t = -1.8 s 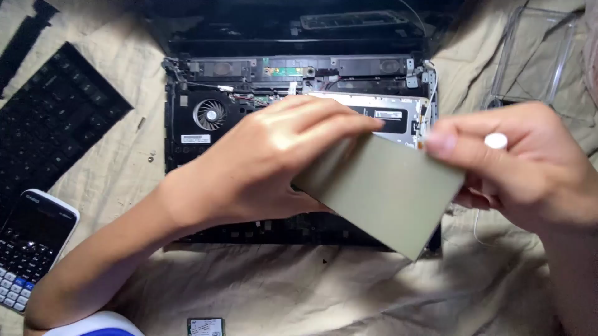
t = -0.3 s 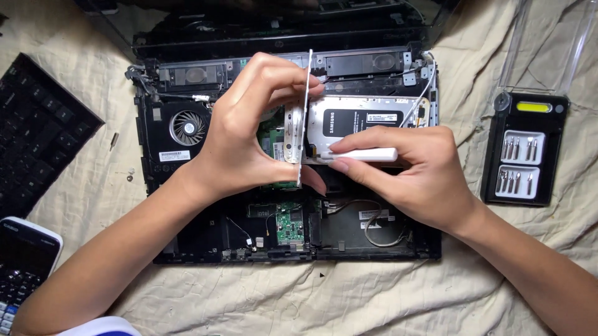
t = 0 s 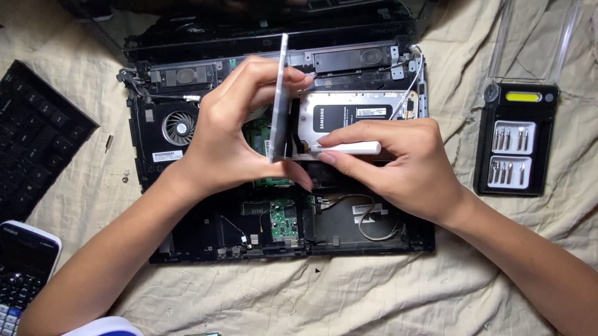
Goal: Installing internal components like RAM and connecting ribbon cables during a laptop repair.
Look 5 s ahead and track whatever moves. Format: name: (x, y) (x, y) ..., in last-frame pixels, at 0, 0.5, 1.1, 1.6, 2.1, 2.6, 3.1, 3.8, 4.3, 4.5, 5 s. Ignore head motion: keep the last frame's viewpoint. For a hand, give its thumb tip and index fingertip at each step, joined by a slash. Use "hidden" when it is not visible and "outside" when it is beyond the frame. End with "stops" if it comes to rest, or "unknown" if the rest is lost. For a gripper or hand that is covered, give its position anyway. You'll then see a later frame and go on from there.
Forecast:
grey-green phone display panel: (280, 103) (263, 113) (263, 108) (264, 100) (269, 104) (266, 94) (259, 93) (270, 96) (301, 101) (306, 106) (301, 101)
left hand: (315, 181)/(304, 79) (287, 165)/(287, 78) (291, 162)/(284, 74) (285, 162)/(286, 68) (289, 160)/(288, 70) (283, 159)/(285, 61) (286, 163)/(283, 59) (286, 164)/(286, 59) (293, 163)/(291, 69) (296, 164)/(295, 71) (289, 161)/(294, 72)

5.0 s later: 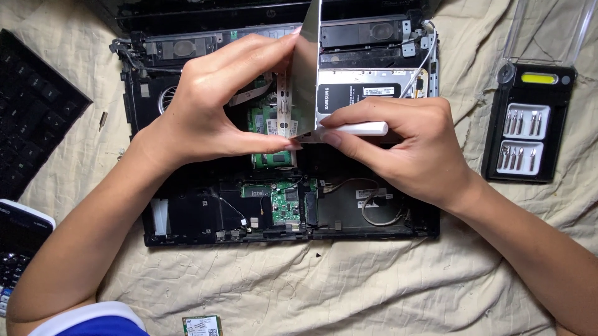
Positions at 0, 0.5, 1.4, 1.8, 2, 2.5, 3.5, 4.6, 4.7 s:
grey-green phone display panel: (306, 73) (307, 75) (300, 72) (303, 74) (306, 76) (309, 80) (309, 79) (342, 92) (354, 90)
white precision screwdriver: (354, 129) (353, 129) (348, 128) (390, 124) (352, 168) (337, 166) (331, 166) (314, 186) (312, 186)
left hand: (292, 141)/(298, 38) (294, 143)/(298, 38) (294, 141)/(294, 39) (295, 144)/(293, 42) (294, 144)/(294, 41) (296, 148)/(298, 44) (297, 147)/(297, 43) (298, 165)/(291, 52) (306, 171)/(298, 53)
right hand: (335, 137)/(327, 123) (336, 135)/(328, 122) (327, 135)/(325, 126) (354, 121)/(352, 136) (356, 150)/(319, 131) (332, 143)/(307, 129) (325, 144)/(301, 130) (323, 166)/(311, 135) (320, 166)/(314, 138)

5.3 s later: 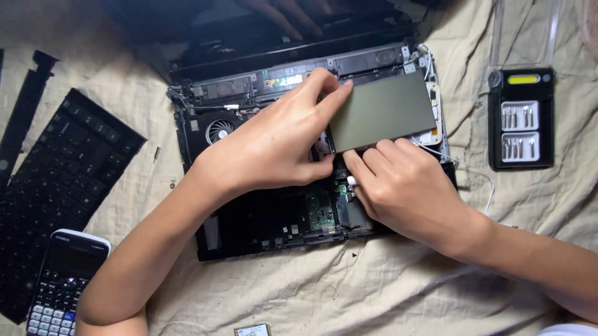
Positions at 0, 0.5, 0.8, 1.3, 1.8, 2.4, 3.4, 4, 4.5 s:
grey-green phone display panel: (381, 111) (408, 116) (415, 128) (305, 121) (310, 128) (324, 133) (334, 146) (330, 133) (329, 133)
left hand: (326, 154)/(347, 84) (400, 151)/(384, 83) (383, 143)/(390, 88) (320, 159)/(311, 73) (328, 166)/(312, 76) (330, 167)/(315, 86) stops
right hand: (357, 174)/(349, 149) (347, 176)/(356, 175) (352, 176)/(358, 180) (361, 181)/(339, 144) (368, 173)/(338, 145) (365, 174)/(336, 142) (357, 176)/(355, 173) (353, 181)/(345, 162) (365, 178)/(342, 150)

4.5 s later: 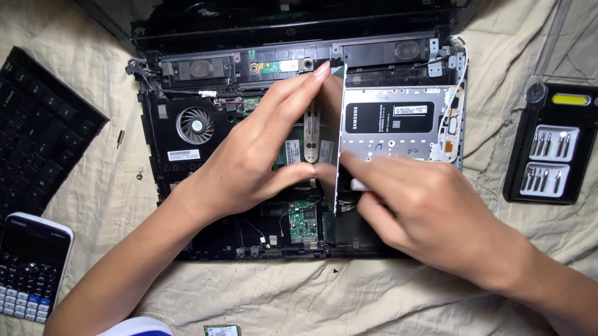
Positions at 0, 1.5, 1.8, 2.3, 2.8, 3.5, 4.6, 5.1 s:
grey-green phone display panel: (332, 135) (331, 113) (329, 113) (327, 116) (326, 113) (332, 104) (387, 116) (392, 117)
white precision screwdriver: (359, 185) hidden hidden hidden hidden (384, 176) (546, 116) outside
left hand: (329, 174)/(321, 75) (326, 165)/(332, 66) (325, 163)/(331, 63) (321, 161)/(327, 61) (320, 160)/(326, 57) (322, 159)/(329, 55) (328, 160)/(335, 62) (330, 161)/(336, 71)
right hand: (368, 191)/(345, 154) (360, 178)/(344, 136) (361, 177)/(343, 133) (361, 176)/(343, 129) (365, 177)/(342, 130) (398, 187)/(348, 152) (528, 119)/(511, 83) outside

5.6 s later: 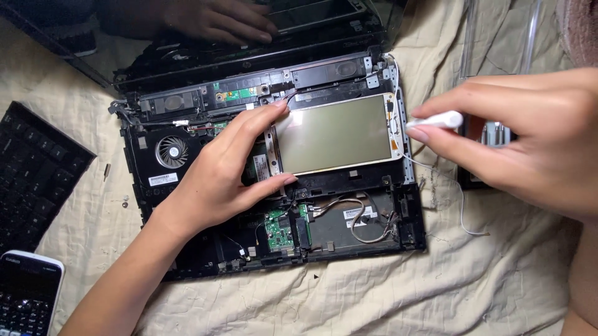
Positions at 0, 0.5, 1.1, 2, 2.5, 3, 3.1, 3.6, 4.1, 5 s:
white precision screwdriver: (435, 121) (423, 121) (422, 124) (545, 72) (433, 176) (436, 199) (452, 194) (429, 229) (420, 231) (403, 265)
left hand: (292, 178)/(283, 106) (293, 178)/(284, 108) (292, 179)/(284, 110) (293, 181)/(287, 115) (296, 183)/(291, 123) (295, 176)/(287, 123) (296, 175)/(286, 123) (301, 166)/(291, 112) (299, 163)/(292, 110) (295, 163)/(292, 112)
right hand: (425, 130)/(428, 119) (417, 131)/(416, 122) (415, 131)/(412, 124) (512, 78)/(525, 74) (403, 185)/(417, 179) (443, 184)/(430, 190) (465, 172)/(446, 187) (438, 196)/(426, 223) (419, 205)/(408, 223) (394, 247)/(399, 265)

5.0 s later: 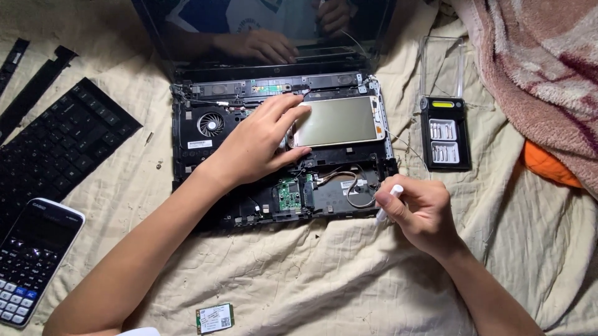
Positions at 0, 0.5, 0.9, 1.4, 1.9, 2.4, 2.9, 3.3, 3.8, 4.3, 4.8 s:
white precision screwdriver: (386, 207) (384, 209) (376, 215) (375, 223) (399, 223) (438, 195) (434, 201) (429, 212) (428, 211) (429, 197) (428, 195)
left hand: (306, 147)/(308, 109) (304, 150)/(306, 111) (305, 148)/(307, 109) (306, 150)/(308, 108) (304, 149)/(306, 106) (303, 147)/(306, 101) (304, 152)/(305, 105) (303, 154)/(304, 107) (304, 158)/(304, 108) stops
right hand: (379, 190)/(383, 213) (368, 209)/(372, 224) (359, 223)/(367, 225) (355, 227)/(369, 228) (378, 220)/(387, 220) (430, 188)/(431, 196) (422, 193)/(428, 204) (410, 205)/(417, 212) (414, 204)/(420, 213) (419, 190)/(421, 199) (424, 185)/(426, 184)

